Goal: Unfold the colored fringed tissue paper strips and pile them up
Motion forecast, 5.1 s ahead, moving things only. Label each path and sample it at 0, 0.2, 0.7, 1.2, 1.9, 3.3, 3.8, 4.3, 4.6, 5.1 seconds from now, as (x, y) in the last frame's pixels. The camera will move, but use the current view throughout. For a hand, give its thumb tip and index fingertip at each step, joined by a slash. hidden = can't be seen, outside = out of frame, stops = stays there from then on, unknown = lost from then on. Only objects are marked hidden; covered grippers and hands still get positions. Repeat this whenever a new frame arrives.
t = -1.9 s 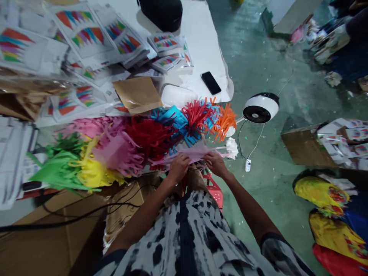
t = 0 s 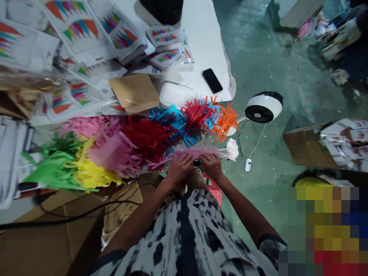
left hand: (190, 166)/(196, 160) (176, 162)/(180, 159) (193, 160)/(195, 157) (184, 154)/(184, 155) (183, 152)/(181, 151) (191, 156)/(192, 155) (184, 153)/(184, 153) (184, 152)/(181, 153) (184, 151)/(181, 151) (185, 158)/(189, 154)
right hand: (201, 161)/(197, 157) (201, 160)/(197, 157) (201, 158)/(199, 157) (201, 151)/(202, 153) (200, 149)/(203, 150) (202, 154)/(198, 153) (200, 150)/(202, 150) (200, 150)/(201, 151) (201, 149)/(202, 151) (202, 156)/(198, 152)

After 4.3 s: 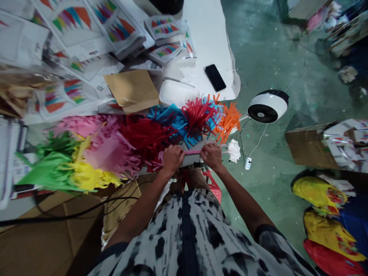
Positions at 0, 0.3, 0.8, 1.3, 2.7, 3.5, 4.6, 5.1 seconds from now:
left hand: (185, 153)/(182, 153) (185, 152)/(182, 152) (186, 159)/(190, 155) (192, 155)/(193, 154) (189, 149)/(187, 150) (183, 155)/(188, 153) (177, 155)/(180, 155) (183, 157)/(185, 157)
right hand: (201, 151)/(203, 152) (202, 150)/(204, 152) (204, 157)/(199, 153) (203, 154)/(200, 153) (200, 149)/(202, 150) (199, 148)/(200, 145) (196, 150)/(195, 151) (200, 157)/(199, 156)

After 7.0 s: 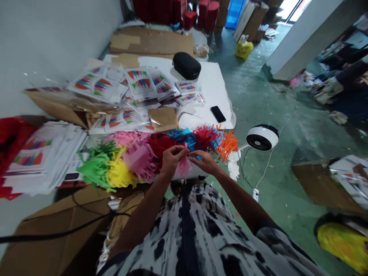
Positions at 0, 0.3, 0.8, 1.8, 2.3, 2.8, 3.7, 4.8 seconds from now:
pink fringed tissue paper strip: (184, 163) (189, 157) (182, 156) hidden hidden hidden (196, 132) (196, 132)
left hand: (189, 149)/(187, 149) (196, 142)/(193, 145) (183, 143)/(182, 144) (192, 126)/(191, 129) (194, 128)/(193, 130) (197, 129)/(192, 131) (200, 151)/(203, 157) (126, 162)/(133, 164)
right hand: (188, 157)/(188, 156) (192, 138)/(192, 142) (192, 124)/(192, 125) (192, 123)/(191, 124) (195, 124)/(194, 126) (196, 126)/(196, 129) (199, 142)/(197, 147) (137, 153)/(147, 155)

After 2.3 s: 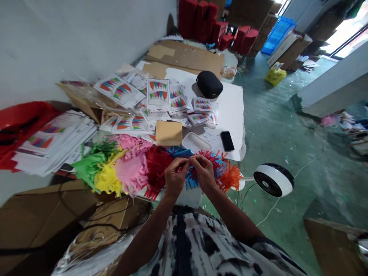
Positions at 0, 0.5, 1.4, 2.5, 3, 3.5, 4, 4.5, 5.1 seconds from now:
pink fringed tissue paper strip: (132, 169) (132, 169) (132, 169) (130, 167) (130, 153) (150, 182) (179, 207) (180, 191) (188, 198)
left hand: (191, 163)/(190, 163) (193, 165)/(188, 164) (192, 186)/(194, 192) (115, 174)/(122, 176) (125, 171)/(129, 173) (125, 188)/(152, 188) (167, 181)/(174, 173) (157, 183)/(152, 174) (181, 203)/(191, 196)
right hand: (192, 160)/(192, 159) (193, 162)/(193, 163) (194, 177)/(191, 179) (130, 167)/(139, 169) (105, 151)/(116, 147) (145, 195)/(154, 181) (194, 228)/(198, 226) (199, 198)/(200, 200) (205, 199)/(205, 198)

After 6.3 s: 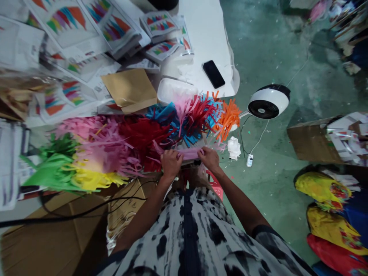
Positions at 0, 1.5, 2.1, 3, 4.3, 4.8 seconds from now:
left hand: (183, 154)/(181, 156) (171, 163)/(177, 161) (190, 161)/(192, 156) (182, 151)/(179, 153) (188, 154)/(191, 152) (182, 149)/(180, 150)
right hand: (199, 151)/(201, 154) (200, 162)/(195, 158) (198, 158)/(195, 156) (197, 149)/(200, 150) (195, 151)/(194, 150) (197, 147)/(199, 148)

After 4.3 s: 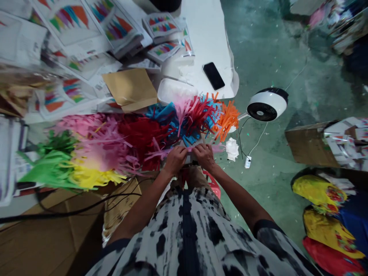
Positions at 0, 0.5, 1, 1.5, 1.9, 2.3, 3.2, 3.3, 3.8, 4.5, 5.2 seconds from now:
left hand: (187, 154)/(190, 152) (181, 149)/(178, 150) (186, 151)/(188, 149) (186, 154)/(189, 151) (186, 149)/(186, 149) (187, 151)/(186, 148) (186, 150)/(188, 149) (186, 151)/(187, 152) (185, 154)/(184, 154) (184, 155)/(189, 152) (173, 161)/(178, 158)
right hand: (194, 151)/(192, 151) (195, 147)/(197, 148) (191, 150)/(189, 149) (197, 153)/(194, 150) (192, 149)/(193, 149) (192, 148)/(193, 148) (193, 149)/(192, 149) (193, 149)/(193, 150) (193, 149)/(195, 149) (197, 147)/(198, 146) (195, 151)/(192, 151)

